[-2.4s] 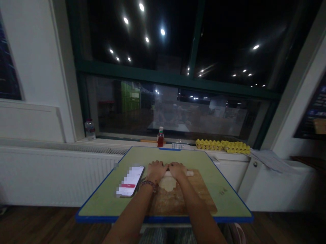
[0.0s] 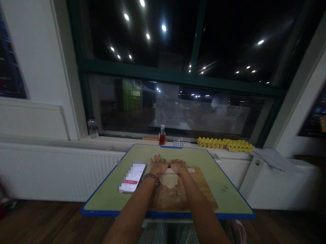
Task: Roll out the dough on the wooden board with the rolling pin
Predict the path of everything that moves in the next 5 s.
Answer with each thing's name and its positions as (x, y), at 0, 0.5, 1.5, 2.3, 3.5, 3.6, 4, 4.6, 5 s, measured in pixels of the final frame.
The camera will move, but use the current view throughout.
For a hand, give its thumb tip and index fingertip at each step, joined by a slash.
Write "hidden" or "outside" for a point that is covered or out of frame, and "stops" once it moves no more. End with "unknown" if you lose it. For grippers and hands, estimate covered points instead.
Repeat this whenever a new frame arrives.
wooden rolling pin: (174, 171) (174, 171) (174, 170) (174, 174) (174, 175) (174, 176) (175, 186) (184, 171) (192, 171)
left hand: (168, 164)/(165, 162) (167, 166)/(167, 166) (167, 166)/(168, 166) (168, 167)/(167, 167) (169, 167)/(167, 162) (169, 170)/(167, 166) (173, 194)/(170, 179) (156, 185)/(155, 170) (172, 189)/(171, 176)
right hand: (170, 164)/(171, 163) (170, 164)/(171, 163) (171, 164)/(171, 164) (172, 167)/(171, 165) (172, 166)/(171, 163) (173, 169)/(172, 165) (179, 190)/(175, 178) (194, 179)/(192, 176) (199, 177)/(198, 178)

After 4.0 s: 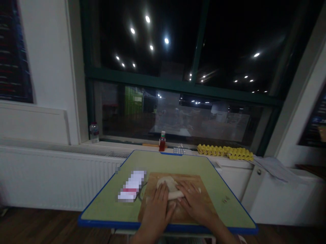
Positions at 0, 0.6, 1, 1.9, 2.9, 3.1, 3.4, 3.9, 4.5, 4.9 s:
wooden rolling pin: (174, 195) (184, 179) (192, 179) (190, 180) stops
left hand: (172, 204)/(170, 187) (156, 194)/(155, 178) (171, 198)/(170, 184) (182, 198)/(182, 192) (167, 191)/(170, 180) (169, 195)/(173, 185) (179, 207)/(181, 200) (180, 211)/(182, 203) (178, 208)/(181, 200) (181, 208)/(182, 201)
right hand: (179, 200)/(175, 186) (194, 187)/(192, 185) (199, 185)/(199, 187) stops

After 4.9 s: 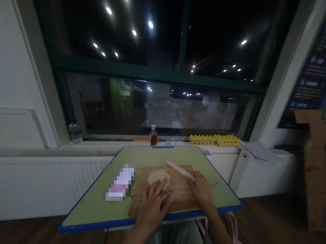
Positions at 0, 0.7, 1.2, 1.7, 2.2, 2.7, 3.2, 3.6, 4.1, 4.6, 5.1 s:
wooden rolling pin: (181, 171) (182, 171) (182, 171) (182, 171) (181, 171) (181, 171) (181, 171) (181, 170) (181, 171) (172, 179) (170, 182)
flat round of dough: (158, 178) (160, 180) (160, 179) (160, 180) (160, 180) (161, 179) (163, 180) (163, 178) (163, 182) (163, 187) (163, 187)
left hand: (172, 198)/(174, 191) (159, 189)/(161, 180) (154, 187)/(156, 175) (156, 190)/(158, 181) (155, 193)/(156, 179) (158, 180)/(154, 168) (160, 182)/(161, 169) (159, 177)/(160, 170) (163, 192)/(168, 183) (158, 188)/(158, 171) (156, 172)/(155, 163)
right hand: (189, 176)/(191, 177) (189, 176)/(191, 177) (190, 176)/(191, 176) (189, 177)/(191, 176) (189, 177)/(191, 176) (189, 176)/(191, 176) (189, 176)/(191, 177) (190, 176)/(191, 177) (189, 176)/(190, 177) (184, 180)/(183, 180) (184, 177)/(181, 177)

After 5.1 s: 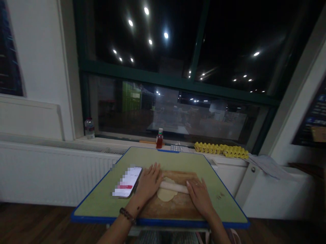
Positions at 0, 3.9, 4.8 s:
left hand: (162, 175)/(161, 166) (169, 174)/(167, 172) (169, 180)/(169, 173)

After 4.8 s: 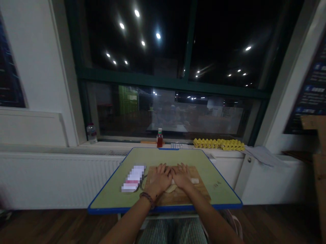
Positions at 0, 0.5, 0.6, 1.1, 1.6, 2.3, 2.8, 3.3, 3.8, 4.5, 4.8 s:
wooden rolling pin: (176, 181) (176, 183) (176, 184) (176, 184) (177, 184) (178, 190) (178, 189) (177, 184) (176, 181) (175, 178) (175, 178)
left hand: (170, 174)/(170, 169) (172, 177)/(173, 172) (171, 177)/(173, 172) (166, 174)/(164, 165) (166, 175)/(167, 167) (167, 180)/(169, 172) (166, 179)/(169, 170) (166, 169)/(164, 160) (166, 166)/(165, 159) (170, 166)/(168, 163) (170, 166)/(167, 162)

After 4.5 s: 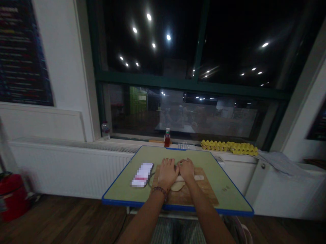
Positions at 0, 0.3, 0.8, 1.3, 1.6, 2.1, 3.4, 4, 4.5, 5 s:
wooden rolling pin: (182, 178) (182, 178) (182, 177) (181, 177) (182, 176) (182, 176) (180, 176) (181, 172) stops
left hand: (177, 165)/(175, 163) (177, 165)/(174, 162) (176, 165)/(174, 162) (176, 164)/(174, 161) (176, 164)/(173, 161) (175, 163)/(173, 160) (173, 161)/(171, 158) (174, 157)/(172, 156) (174, 155)/(171, 155) (174, 154)/(171, 154)
right hand: (179, 162)/(180, 163) (180, 161)/(180, 163) (180, 160)/(179, 162) (180, 157)/(178, 157) (180, 157)/(179, 153) (180, 157)/(178, 155) (177, 160)/(178, 161) (178, 157)/(179, 159) (179, 155)/(180, 157) (179, 153)/(180, 157)

